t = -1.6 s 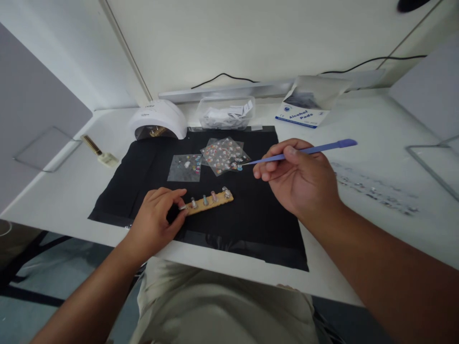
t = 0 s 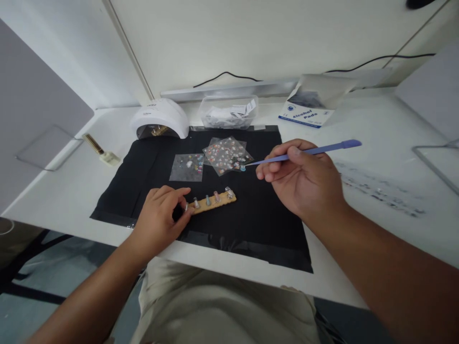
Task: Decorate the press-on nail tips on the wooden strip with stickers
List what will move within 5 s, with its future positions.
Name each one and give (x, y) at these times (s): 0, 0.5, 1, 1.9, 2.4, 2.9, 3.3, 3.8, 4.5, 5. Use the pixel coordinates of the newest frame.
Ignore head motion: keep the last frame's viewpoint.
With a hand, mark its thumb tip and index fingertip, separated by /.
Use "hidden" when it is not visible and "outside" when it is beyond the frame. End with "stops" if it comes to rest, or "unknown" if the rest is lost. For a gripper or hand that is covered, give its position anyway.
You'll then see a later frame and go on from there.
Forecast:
purple tweezers: (303, 153) (308, 154) (315, 154) (317, 156) (319, 154) (325, 152) (325, 153) (322, 154) stops
small blue sticker: (243, 168) (244, 168) (251, 166) (253, 169) (254, 167) (258, 165) (260, 164) (253, 167) (257, 165) (258, 162)
left hand: (188, 205)/(191, 192) (190, 215)/(190, 185) (216, 202)/(223, 175) (214, 197)/(224, 181) (214, 197)/(227, 179) (230, 197)/(241, 174) (234, 192)/(233, 177) (232, 192)/(234, 177) (230, 192)/(240, 180) (229, 195)/(240, 184)
right hand: (282, 144)/(281, 153) (287, 142)/(283, 152) (290, 143)/(286, 155) (291, 145)/(288, 154) (298, 139)/(290, 153) (300, 139)/(295, 151) (299, 141)/(295, 152) (299, 141)/(295, 153) (298, 142)/(296, 152) (300, 138)/(299, 150)

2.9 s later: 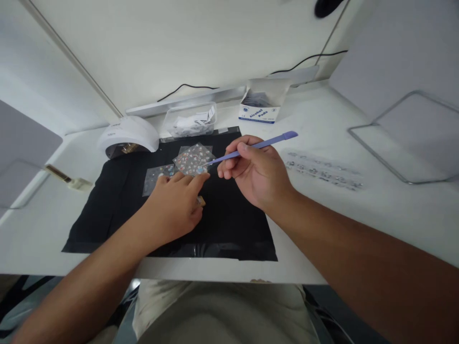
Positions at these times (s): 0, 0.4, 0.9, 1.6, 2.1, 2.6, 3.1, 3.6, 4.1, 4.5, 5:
purple tweezers: (252, 148) (254, 149) (253, 150) (252, 150) (252, 148) (250, 146) (247, 142) (246, 147) (240, 150) (240, 150) (234, 156)
wooden strip with nail tips: (128, 148) (128, 148) (128, 148) (128, 148) (128, 148) (128, 148) (128, 148) (128, 156) (128, 164) (128, 170) (91, 212)
small blue sticker: (204, 168) (206, 167) (200, 171) (204, 168) (206, 165) (205, 163) (204, 163) (204, 168) (200, 174) (198, 173) (191, 182)
left hand: (198, 200)/(206, 177) (201, 195)/(201, 180) (199, 195)/(202, 180) (198, 195)/(207, 182) (198, 198)/(207, 185) (190, 199)/(197, 180) (128, 159)/(125, 158) (138, 154)/(133, 150) (138, 154)/(134, 152) (120, 181)/(115, 183) (76, 226)/(73, 232)
right hand: (232, 140)/(231, 151) (233, 141)/(232, 151) (233, 141)/(232, 152) (234, 142)/(233, 151) (236, 138)/(235, 149) (235, 137)/(235, 147) (231, 138)/(231, 143) (232, 142)/(230, 149) (229, 145)/(228, 154) (225, 146)/(225, 154) (215, 153)/(215, 161)

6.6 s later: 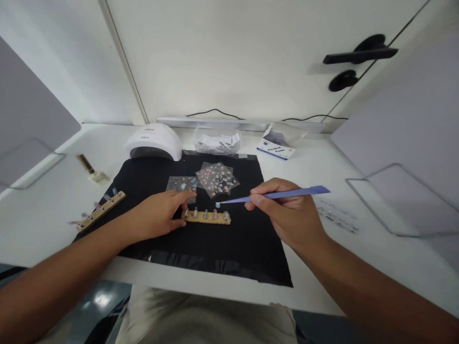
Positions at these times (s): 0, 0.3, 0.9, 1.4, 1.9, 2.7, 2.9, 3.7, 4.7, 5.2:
purple tweezers: (275, 196) (256, 196) (247, 201) (246, 200) (246, 200) (245, 199) (247, 200) (251, 201) (258, 189) (258, 188)
small blue sticker: (217, 204) (211, 209) (207, 211) (206, 212) (207, 211) (207, 211) hidden hidden hidden (207, 214)
left hand: (181, 220)/(195, 196) (198, 208)/(205, 193) (204, 219)/(209, 210) (204, 216)/(208, 213) (205, 217)/(209, 214) (204, 217)/(208, 211) (203, 218)/(211, 214) (207, 216)/(212, 215) (203, 207)/(213, 217) (199, 207)/(213, 220)
right hand: (245, 196)/(253, 194) (232, 198)/(242, 199) (231, 205)/(237, 204) (231, 205)/(234, 203) (231, 204)/(234, 203) (229, 202)/(234, 203) (231, 205)/(234, 204) (233, 204)/(239, 204) (243, 187)/(254, 191) (244, 184)/(254, 188)

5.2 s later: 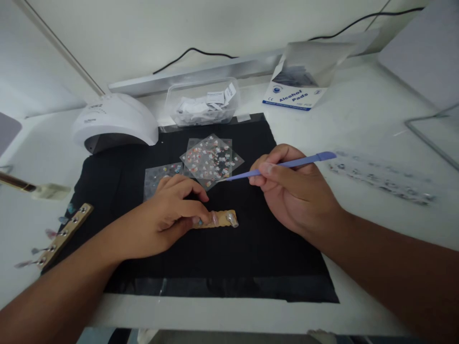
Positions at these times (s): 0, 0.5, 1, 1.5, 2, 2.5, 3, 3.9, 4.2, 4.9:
purple tweezers: (275, 168) (276, 166) (280, 165) (271, 168) (273, 164) (287, 162) (300, 162) (206, 154) (212, 164) hidden
clear sheet of colorful stickers: (163, 176) (163, 176) (166, 183) (166, 183) (169, 181) (176, 177) (177, 174) (180, 164) (174, 157) (181, 209)
left hand: (187, 210)/(210, 226) (189, 208)/(211, 221) (166, 192)/(177, 192) (146, 183)/(154, 182) (155, 186)/(157, 160) (168, 192)/(166, 155) (169, 190)/(169, 160) (166, 177)/(170, 157) (158, 170)/(160, 148) (141, 241)/(76, 152)
right hand: (250, 165)/(269, 168) (255, 159)/(272, 168) (259, 158)/(274, 168) (251, 168)/(260, 170) (252, 167)/(260, 165) (255, 162)/(265, 163) (262, 158)/(275, 160) (187, 153)/(191, 158) (188, 164)/(187, 167) unknown

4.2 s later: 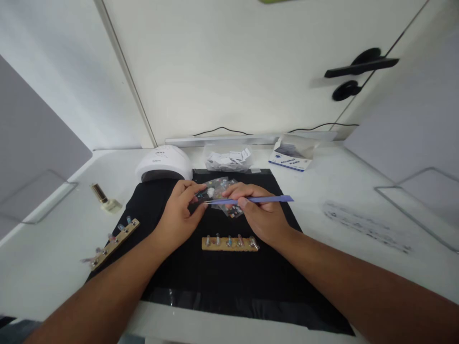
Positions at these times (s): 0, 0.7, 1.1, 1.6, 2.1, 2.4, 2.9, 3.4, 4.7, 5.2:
purple tweezers: (250, 201) (298, 234) (294, 237) (295, 244) (289, 255) (289, 262) (286, 256) (298, 251) (282, 245) (279, 246)
clear sheet of colorful stickers: (212, 194) (232, 228) (232, 233) (235, 240) (231, 256) (229, 268) (229, 255) (234, 253) (232, 256) (231, 260)
left hand: (202, 201)/(207, 187) (217, 236)/(195, 185) (219, 243)/(216, 222) (216, 241)/(217, 231) (214, 247)/(220, 235) (218, 255)/(226, 240) (215, 257)/(227, 237) (219, 249)/(224, 244) (220, 255)/(222, 253) (221, 259)/(223, 258)
right hand: (237, 199)/(233, 200) (286, 229)/(276, 228) (279, 235)/(271, 233) (281, 243)/(267, 239) (275, 262)/(261, 262) (270, 272)/(259, 275) (271, 265)/(258, 267) (276, 252)/(264, 248) (270, 250)/(254, 248) (272, 252)/(255, 253)

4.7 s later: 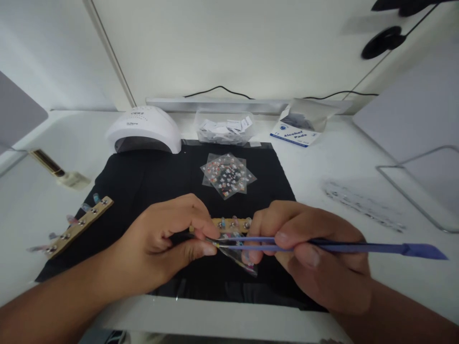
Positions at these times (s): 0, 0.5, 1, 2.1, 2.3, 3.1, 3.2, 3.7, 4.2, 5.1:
purple tweezers: (328, 247) (325, 249) (324, 252) (317, 247) (318, 249) (319, 254) (319, 253) (314, 255) (310, 260) (307, 263)
clear sheet of colorful stickers: (234, 251) (233, 257) (224, 265) (212, 282) (212, 281) (209, 288) (204, 297) (201, 297) (201, 296) (201, 292)
left hand: (216, 245)/(219, 243) (216, 251)/(220, 251) (215, 252)/(220, 249) (218, 271)/(210, 273) (216, 272)/(211, 277) (213, 259)/(212, 275) (211, 254)/(209, 275) (211, 250)/(196, 273) (212, 249)/(193, 274) (211, 247)/(195, 268)
right hand: (298, 250)/(277, 249) (306, 255)/(279, 258) (307, 261)/(281, 264) (304, 253)/(277, 255) (302, 258)/(275, 257) (300, 270)/(271, 265) (296, 265)/(268, 253) (291, 269)/(265, 275) (290, 273)/(264, 284) (284, 274)/(259, 282)

